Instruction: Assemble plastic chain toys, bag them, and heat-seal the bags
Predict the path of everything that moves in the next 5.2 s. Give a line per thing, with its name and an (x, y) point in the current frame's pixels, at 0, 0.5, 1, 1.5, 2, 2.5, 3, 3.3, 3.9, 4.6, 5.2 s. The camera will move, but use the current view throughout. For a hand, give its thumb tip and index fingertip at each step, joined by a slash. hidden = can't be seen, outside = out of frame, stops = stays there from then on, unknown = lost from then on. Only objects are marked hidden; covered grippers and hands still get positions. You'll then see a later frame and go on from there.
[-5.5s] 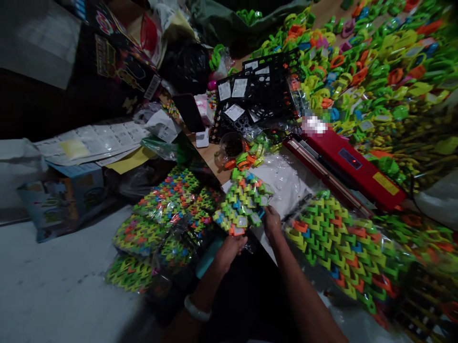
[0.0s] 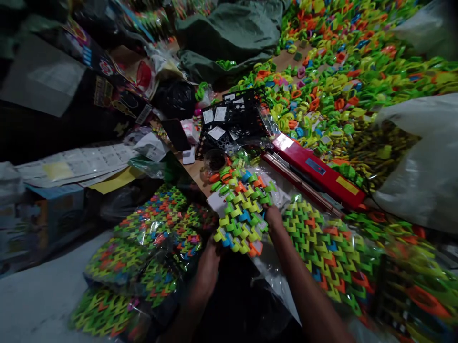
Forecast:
woven panel of multicolored plastic links: (242, 212) (240, 197) (239, 194) (245, 197) (245, 196) (242, 193) (248, 191) stops
blue plastic link: hidden hidden hidden (257, 208) (253, 210) (254, 210) (254, 211) (260, 215) (254, 225) (253, 209) (253, 209)
left hand: (219, 239)/(232, 234) (218, 199)/(224, 196) unknown

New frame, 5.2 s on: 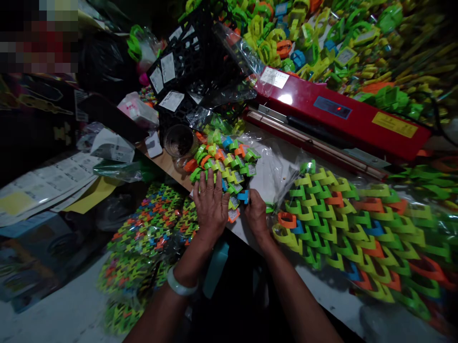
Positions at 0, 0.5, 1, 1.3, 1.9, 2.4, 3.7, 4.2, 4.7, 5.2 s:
woven panel of multicolored plastic links: (228, 176) (223, 182) (221, 184) (225, 187) (222, 191) (221, 189) (222, 191) (218, 191) (216, 188) (222, 183)
blue plastic link: (244, 197) (244, 202) (245, 197) (246, 195) (245, 204) (244, 214) (245, 201) (244, 200) (242, 200) (236, 199)
left hand: (228, 194)/(220, 173) (213, 201)/(199, 185) (215, 197)/(206, 176) (216, 198)/(206, 178) (216, 204)/(209, 184) (216, 203)/(209, 184) (214, 204)/(209, 184) (216, 206)/(209, 186) (224, 202)/(211, 182) (237, 202)/(217, 179)

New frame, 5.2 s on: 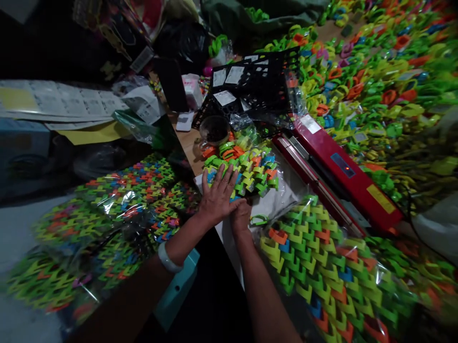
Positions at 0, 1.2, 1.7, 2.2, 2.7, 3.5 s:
green plastic link: (259, 220) (247, 215) (245, 207) (242, 205) (245, 199) (244, 198)
right hand: (236, 200)/(231, 203) (246, 222)/(243, 221) (245, 206)/(241, 204) (244, 203)/(242, 196) (245, 202)/(244, 196) (240, 197)/(241, 191)

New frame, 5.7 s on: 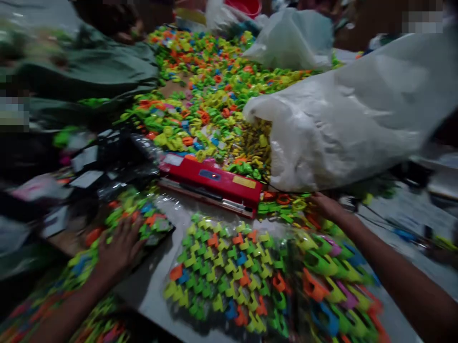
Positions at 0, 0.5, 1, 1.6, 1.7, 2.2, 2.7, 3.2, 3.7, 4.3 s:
woven panel of multicolored plastic links: (132, 232) (132, 232) (132, 232) (132, 232) (132, 232) (128, 246) stops
yellow plastic link: hidden hidden (151, 277) (158, 258) (159, 256) (154, 261) (160, 256) stops
left hand: (145, 235)/(144, 216) (132, 247)/(129, 227) (131, 252)/(133, 233) stops

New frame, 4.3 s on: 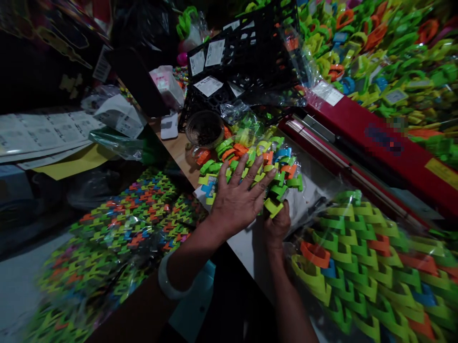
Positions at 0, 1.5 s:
right hand: (268, 208)/(265, 205) (262, 203)/(266, 191)

